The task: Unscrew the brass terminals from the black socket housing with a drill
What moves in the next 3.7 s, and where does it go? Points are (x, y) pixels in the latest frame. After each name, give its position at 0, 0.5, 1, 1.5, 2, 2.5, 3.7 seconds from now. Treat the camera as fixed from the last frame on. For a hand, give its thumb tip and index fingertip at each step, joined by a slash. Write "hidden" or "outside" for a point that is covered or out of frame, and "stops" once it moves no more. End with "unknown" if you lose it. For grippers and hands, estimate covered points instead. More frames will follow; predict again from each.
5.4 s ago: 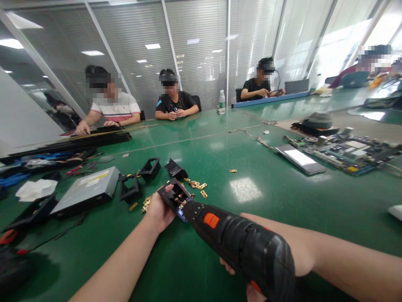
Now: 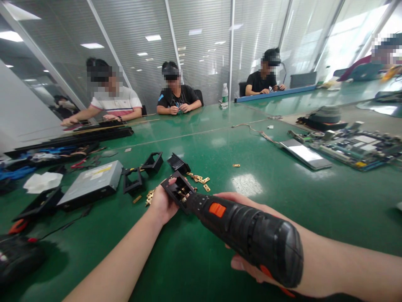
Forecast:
black and orange cordless drill: (248, 232) (248, 230) (249, 229) (248, 233) (243, 240) stops
right hand: (241, 274)/(212, 207) (237, 278)/(244, 259) (238, 279)/(238, 258) (243, 282)/(250, 260) (248, 279)/(221, 232) (249, 281)/(223, 239) (250, 279)/(231, 249)

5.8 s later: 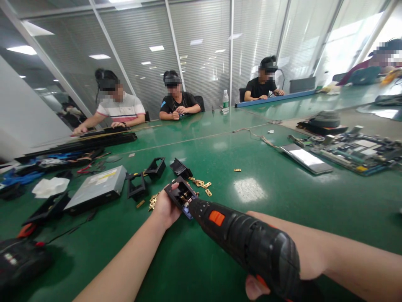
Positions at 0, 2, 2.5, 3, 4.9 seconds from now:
right hand: (252, 295)/(218, 239) outside/(261, 267) outside/(252, 271) outside/(265, 278) unknown

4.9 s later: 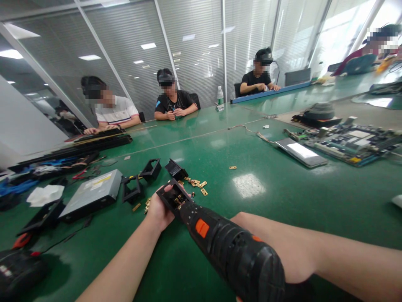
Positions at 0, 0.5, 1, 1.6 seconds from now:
black and orange cordless drill: hidden (227, 257) (230, 258) (241, 233)

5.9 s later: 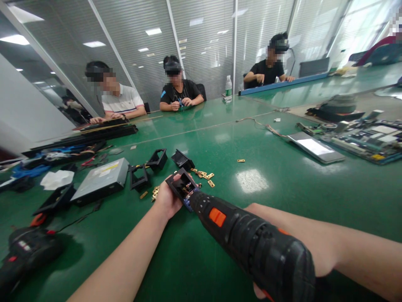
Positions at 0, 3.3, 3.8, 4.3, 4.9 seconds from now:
right hand: outside/(261, 294) outside/(260, 270) outside/(258, 259) outside/(260, 258) outside/(268, 257)

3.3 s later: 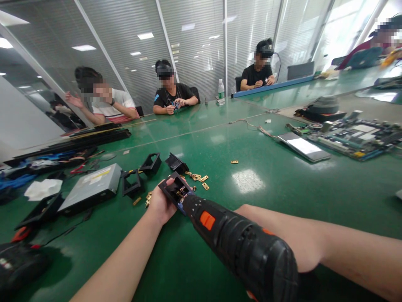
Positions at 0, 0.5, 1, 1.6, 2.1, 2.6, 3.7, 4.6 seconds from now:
black and orange cordless drill: (239, 245) (237, 244) (236, 242) (237, 241) (237, 242) hidden (236, 242) (237, 235)
right hand: outside/(251, 271) outside/(249, 261) outside/(251, 260) outside/(258, 258) outside/(240, 261) unknown

